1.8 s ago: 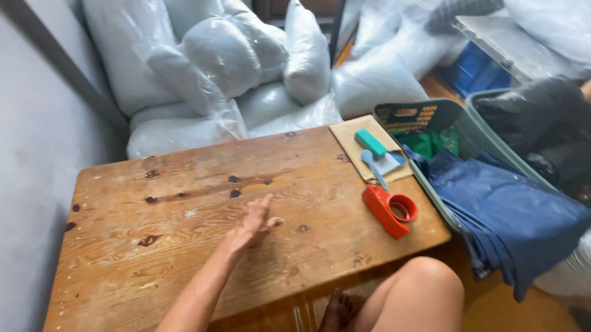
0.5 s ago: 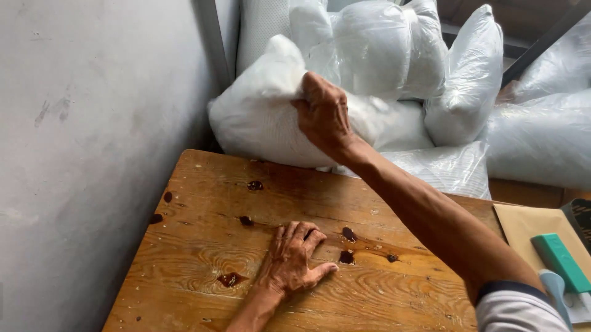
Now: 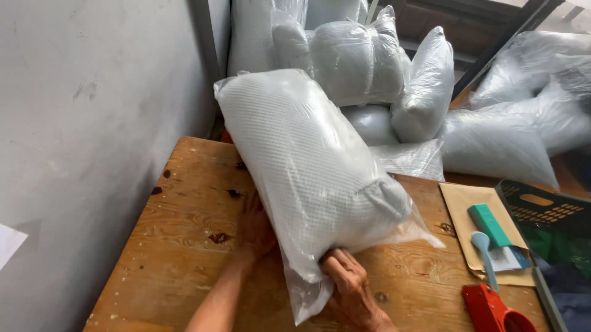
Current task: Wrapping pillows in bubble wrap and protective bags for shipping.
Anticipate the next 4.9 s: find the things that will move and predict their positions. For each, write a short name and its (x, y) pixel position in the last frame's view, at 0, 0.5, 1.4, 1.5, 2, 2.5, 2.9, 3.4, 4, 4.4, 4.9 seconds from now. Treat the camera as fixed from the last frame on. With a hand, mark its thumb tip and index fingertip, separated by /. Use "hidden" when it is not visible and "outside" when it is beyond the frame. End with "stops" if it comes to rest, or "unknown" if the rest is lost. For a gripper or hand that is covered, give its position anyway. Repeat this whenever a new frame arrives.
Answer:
white mesh pillow in clear plastic bag: (309, 175) (325, 279) (336, 324) (335, 325) (331, 308) (316, 273) (312, 260) (322, 271) (313, 278) (313, 263) (314, 251)
left hand: (277, 217)/(270, 194) (227, 228)/(216, 203) (222, 299)/(213, 264) (220, 301)/(207, 252) (311, 277)/(291, 216) (321, 231)/(302, 192) (319, 211)/(301, 172) (339, 276)/(339, 235) (331, 293)/(336, 256) (330, 249)/(335, 215) (333, 225)/(332, 195)

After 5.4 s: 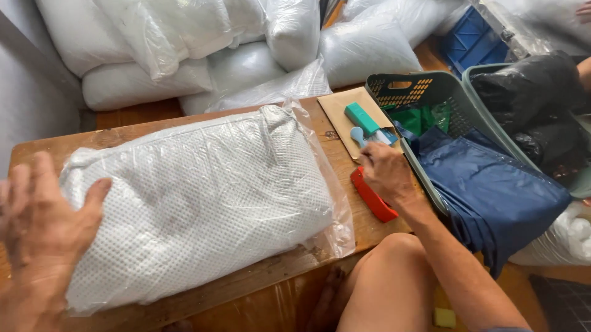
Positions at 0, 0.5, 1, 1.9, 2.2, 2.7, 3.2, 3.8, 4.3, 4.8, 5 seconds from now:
white mesh pillow in clear plastic bag: (201, 205) (199, 205) (213, 201) (220, 198) (227, 197) (224, 200) (217, 206) (215, 217) (214, 206) (218, 213) (221, 210)
green rectangular block: (362, 119) (362, 119) (362, 119) (358, 114) (364, 113) (190, 173) (307, 93) (254, 106) (188, 201) (307, 131) (328, 117)
red tape dispenser: (372, 196) (382, 194) (396, 195) (403, 198) stops
left hand: (111, 182)/(44, 159) (88, 194)/(83, 193) (122, 200)/(108, 209) (121, 192)/(74, 195) (161, 183)/(113, 131) (212, 224)/(172, 174) (221, 236)/(171, 185) (231, 254)/(172, 207) (225, 245)/(169, 196) (217, 229)/(174, 181) (215, 227)/(172, 179)
right hand: (359, 157)/(360, 159) (410, 193)/(412, 184) (412, 174)/(422, 167) (365, 125)/(367, 117) (370, 122)/(375, 110) (215, 187)/(191, 165) (309, 103)/(311, 94) (256, 117)/(256, 122) (221, 201)/(189, 181) (310, 142)/(310, 132) (323, 131)/(327, 117)

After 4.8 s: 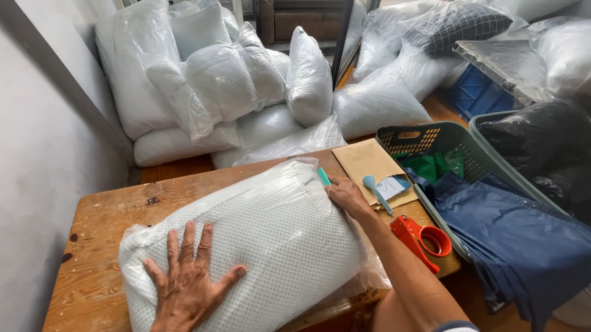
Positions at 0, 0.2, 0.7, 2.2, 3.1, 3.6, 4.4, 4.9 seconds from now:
green rectangular block: (324, 178) (342, 165) (298, 189) (352, 188) (338, 193) (282, 192) (202, 212) (234, 258)
left hand: (243, 267)/(208, 223) (241, 264)/(207, 221) (240, 272)/(201, 214) (238, 248)/(206, 196) (322, 236)/(293, 188) (244, 281)/(183, 222) (249, 290)/(180, 233) (236, 269)/(180, 220)
right hand: (327, 187)/(326, 179) (338, 177)/(341, 164) (299, 209)/(297, 185) (350, 201)/(351, 186) (335, 210)/(342, 186) (288, 220)/(292, 191) (226, 223)/(208, 208) (253, 274)/(235, 249)

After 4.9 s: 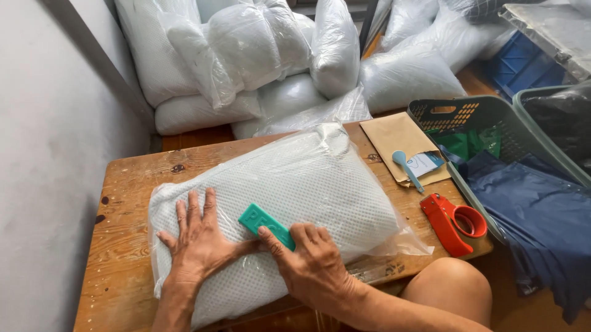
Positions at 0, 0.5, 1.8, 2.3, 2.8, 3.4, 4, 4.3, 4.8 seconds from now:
white mesh pillow in clear plastic bag: (272, 219) (271, 216) (272, 209) (269, 212) (270, 211) (267, 208) stops
green rectangular block: (267, 228) (371, 173) (276, 243) (390, 191) (332, 207) (287, 264) (368, 209) (400, 193) (377, 200)
left hand: (266, 240)/(209, 188) (268, 230)/(213, 182) (258, 220)/(211, 177) (260, 216)/(213, 176) (258, 214)/(210, 177) (252, 210)/(210, 175) (252, 212)/(208, 177) (256, 214)/(210, 176) (259, 214)/(213, 175)
right hand: (285, 245)/(267, 219) (374, 183)/(374, 172) (291, 260)/(282, 237) (390, 208)/(391, 196) (335, 229)/(337, 207) (295, 279)/(292, 265) (363, 227)/(380, 202) (393, 210)/(409, 183) (372, 219)/(395, 192)

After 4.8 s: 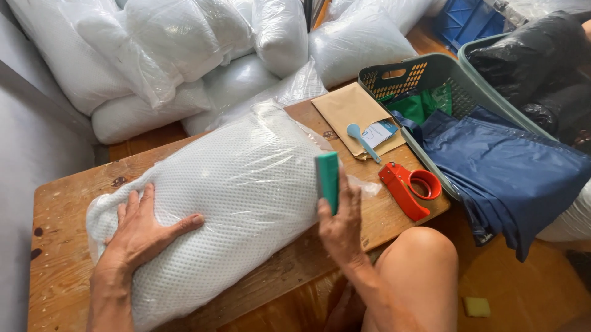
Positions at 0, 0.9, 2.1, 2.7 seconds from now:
white mesh pillow in clear plastic bag: (212, 210) (221, 210) (223, 198) (224, 201)
green rectangular block: (327, 181) (230, 287) (196, 253) (144, 238)
left hand: (202, 218)/(147, 184) (197, 220)/(146, 185) (103, 285)/(119, 263) (127, 283)/(151, 254)
right hand: (325, 201)/(344, 169) (252, 289)/(252, 261) (223, 263)/(206, 232) (168, 249)/(151, 220)

